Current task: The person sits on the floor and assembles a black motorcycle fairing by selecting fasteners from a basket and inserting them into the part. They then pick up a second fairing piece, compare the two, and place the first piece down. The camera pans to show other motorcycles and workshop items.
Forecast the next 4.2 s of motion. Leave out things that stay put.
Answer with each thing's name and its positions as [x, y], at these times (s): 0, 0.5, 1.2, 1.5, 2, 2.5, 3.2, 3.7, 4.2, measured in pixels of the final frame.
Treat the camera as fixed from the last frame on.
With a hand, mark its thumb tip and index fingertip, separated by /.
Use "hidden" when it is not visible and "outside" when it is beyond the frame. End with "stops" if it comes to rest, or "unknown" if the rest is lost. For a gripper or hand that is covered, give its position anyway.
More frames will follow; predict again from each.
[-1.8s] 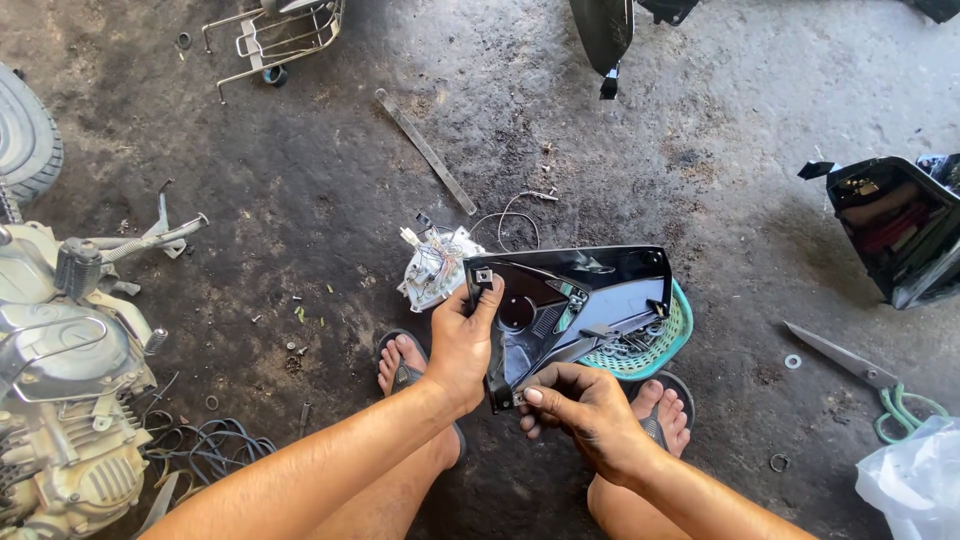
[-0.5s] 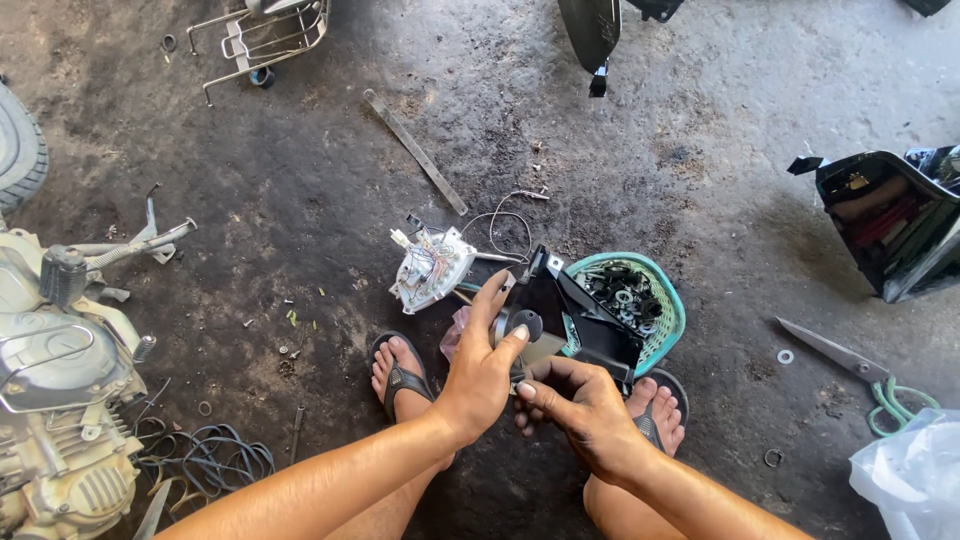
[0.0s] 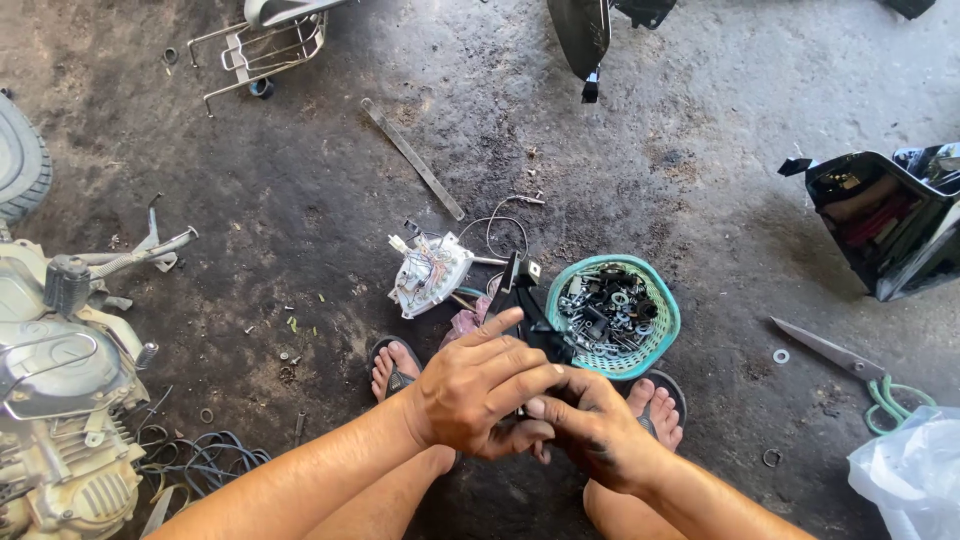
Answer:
small black fairing panel: [525, 322] [516, 414] [525, 431] [532, 469] [532, 415] [502, 390] [515, 385] [540, 438] [535, 414]
left hand: [551, 415]/[559, 364] [543, 403]/[527, 360] [537, 410]/[540, 393] [561, 461]/[566, 443] [574, 454]/[573, 355] [570, 495]/[606, 451] [579, 483]/[602, 431] [560, 447]/[557, 431] [534, 411]/[522, 389]
right hand: [537, 400]/[522, 394] [561, 380]/[550, 383] [562, 390]/[549, 389] [611, 325]/[528, 333] [615, 353]/[509, 313] [589, 437]/[495, 362] [597, 402]/[512, 335] [606, 323]/[546, 317] [545, 402]/[537, 390]

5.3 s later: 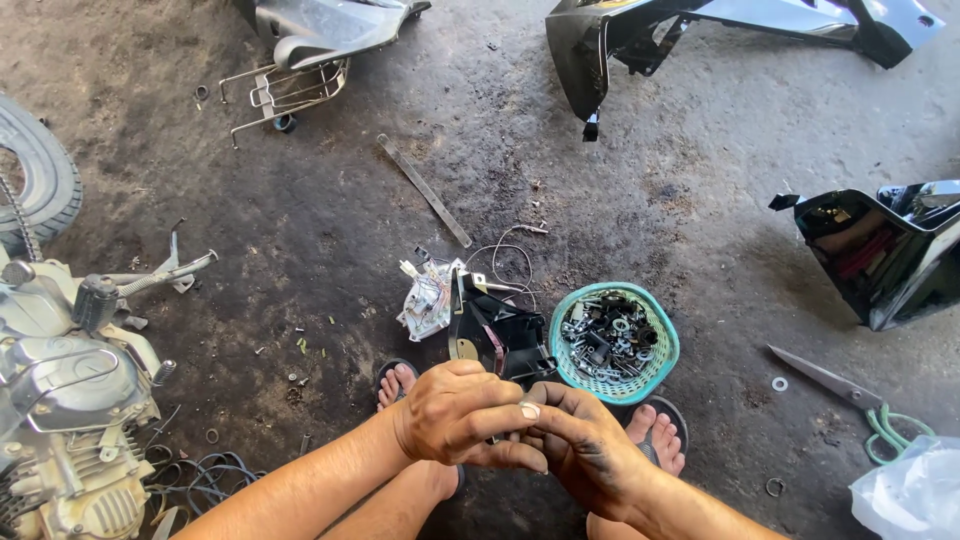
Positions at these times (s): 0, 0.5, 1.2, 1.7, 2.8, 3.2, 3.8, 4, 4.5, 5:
small black fairing panel: [498, 339] [511, 351] [506, 370] [501, 362] [435, 305] [447, 320] [444, 313] [444, 314] [444, 315] [432, 298]
left hand: [540, 469]/[529, 405] [543, 472]/[543, 420] [522, 482]/[500, 420] [458, 412]/[416, 316] [449, 347]/[497, 310] [404, 303]/[493, 306] [403, 299]/[497, 307] [403, 300]/[496, 308] [401, 301]/[493, 306] [418, 323]/[487, 302]
right hand: [534, 404]/[531, 414] [536, 418]/[514, 416] [575, 360]/[558, 364] [585, 354]/[558, 362] [573, 360]/[576, 349] [602, 360]/[602, 330] [605, 357]/[596, 319] [605, 363]/[597, 331] [597, 367]/[600, 329] [598, 351]/[601, 319]

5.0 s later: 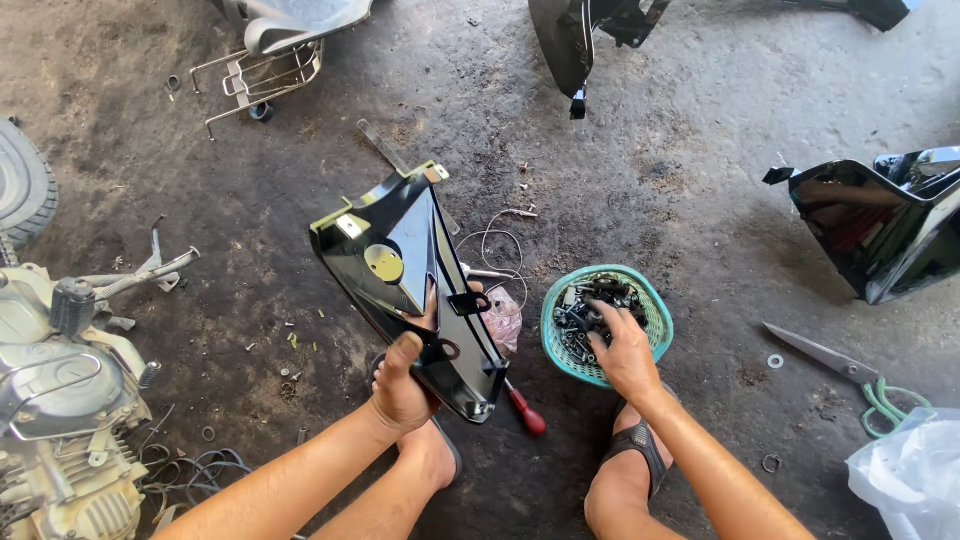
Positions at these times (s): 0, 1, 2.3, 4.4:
small black fairing panel: [413, 293] [429, 309] [430, 309] [431, 288]
large black fairing panel: [876, 222] [876, 222] [876, 222] outside
left hand: [397, 319]/[471, 294] [468, 426]/[478, 397] [471, 415]/[464, 426] [461, 426]/[463, 418]
right hand: [588, 338]/[591, 305] [595, 330]/[601, 302] [603, 326]/[606, 312] [824, 401]/[864, 377]

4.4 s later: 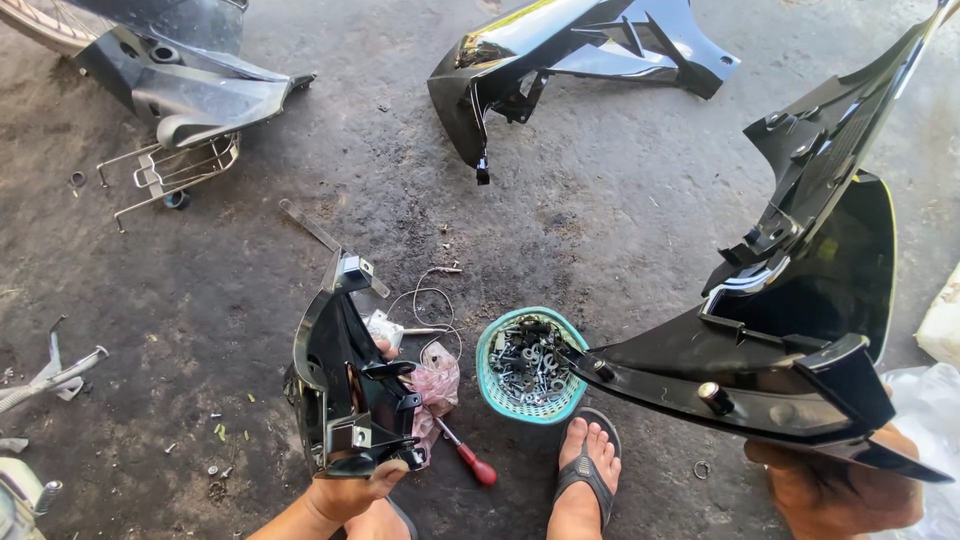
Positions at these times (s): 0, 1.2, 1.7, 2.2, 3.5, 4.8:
small black fairing panel: [353, 375] [348, 346] [343, 321] [351, 331] [385, 336] [331, 346]
large black fairing panel: [810, 307] [761, 304] [652, 292] [648, 300] [630, 313] [684, 339]
left hand: [395, 520]/[396, 511] [417, 433]/[386, 369] [450, 433]/[350, 304] [468, 423]/[369, 335] [473, 450]/[379, 334] [343, 425]/[383, 334]
right hand: [690, 434]/[718, 406] [584, 430]/[602, 434] [682, 421]/[700, 388] [626, 441]/[657, 386] [582, 447]/[562, 405] [653, 354]/[697, 343]

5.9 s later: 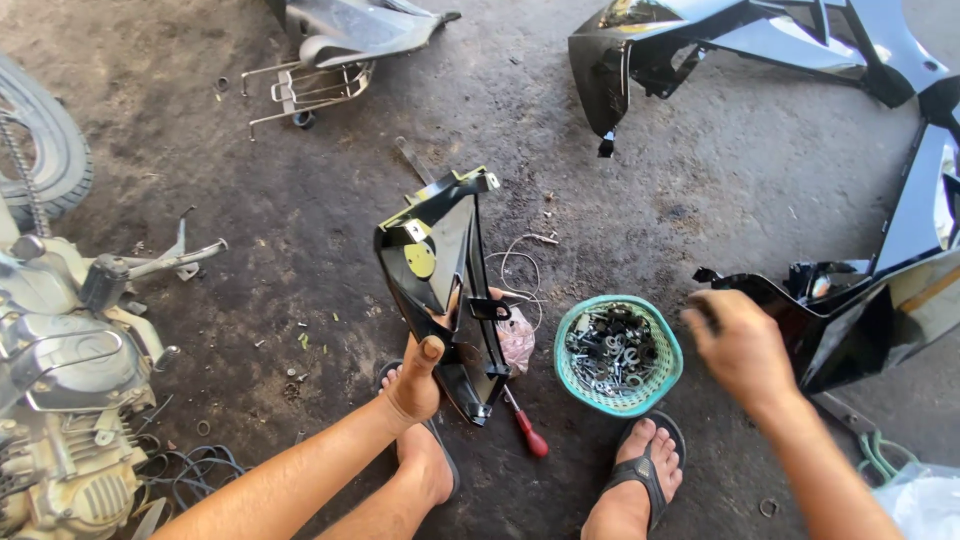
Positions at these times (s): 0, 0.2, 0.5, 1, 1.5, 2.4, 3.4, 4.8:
small black fairing panel: [446, 288] [433, 289] [369, 254] [132, 224] [65, 307] [278, 318] [386, 306] [399, 312]
teal basket of fasteners: [618, 354] [618, 354] [618, 354] [532, 376] [484, 379] [622, 358] [619, 342] [619, 342]
left hand: [429, 344]/[492, 293] [427, 348]/[485, 292] [372, 321]/[421, 254] [160, 315]/[226, 203] [92, 386]/[155, 283] [274, 374]/[334, 311] [389, 364]/[424, 312] [405, 379]/[435, 327]
right hand: [686, 314]/[702, 292] [617, 361]/[622, 346] [593, 393]/[600, 361] [566, 350]/[573, 335] [530, 333]/[531, 319] [683, 367]/[706, 349] [636, 367]/[633, 360] [608, 384]/[597, 352]

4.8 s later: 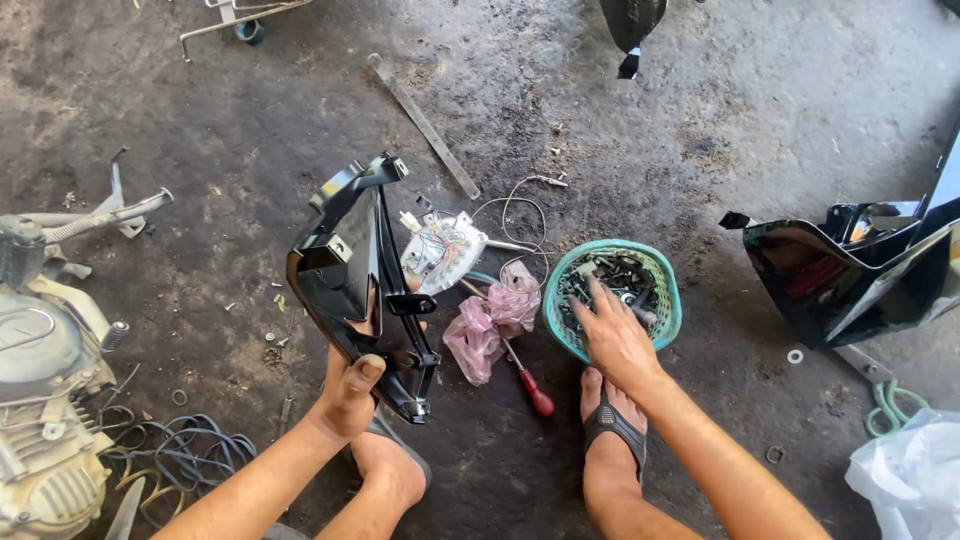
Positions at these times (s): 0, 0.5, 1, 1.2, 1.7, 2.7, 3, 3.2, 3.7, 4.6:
small black fairing panel: [360, 285] [356, 290] [354, 291] [356, 291] [360, 291] [361, 295] [366, 298] [375, 293] [382, 293] [363, 302]
left hand: [374, 368]/[405, 295] [372, 371]/[402, 292] [370, 370]/[396, 289] [373, 372]/[396, 287] [380, 371]/[402, 289] [377, 372]/[393, 287] [381, 375]/[398, 291] [395, 368]/[413, 312] [387, 359]/[392, 269] [372, 362]/[395, 303]
right hand: [593, 334]/[581, 301] [594, 313]/[575, 278] [585, 343]/[595, 338] [588, 318]/[591, 313] [596, 306]/[595, 289] [601, 350]/[597, 343] [572, 312]/[567, 299] [580, 308]/[567, 290] [570, 298]/[574, 273] [586, 330]/[590, 316]

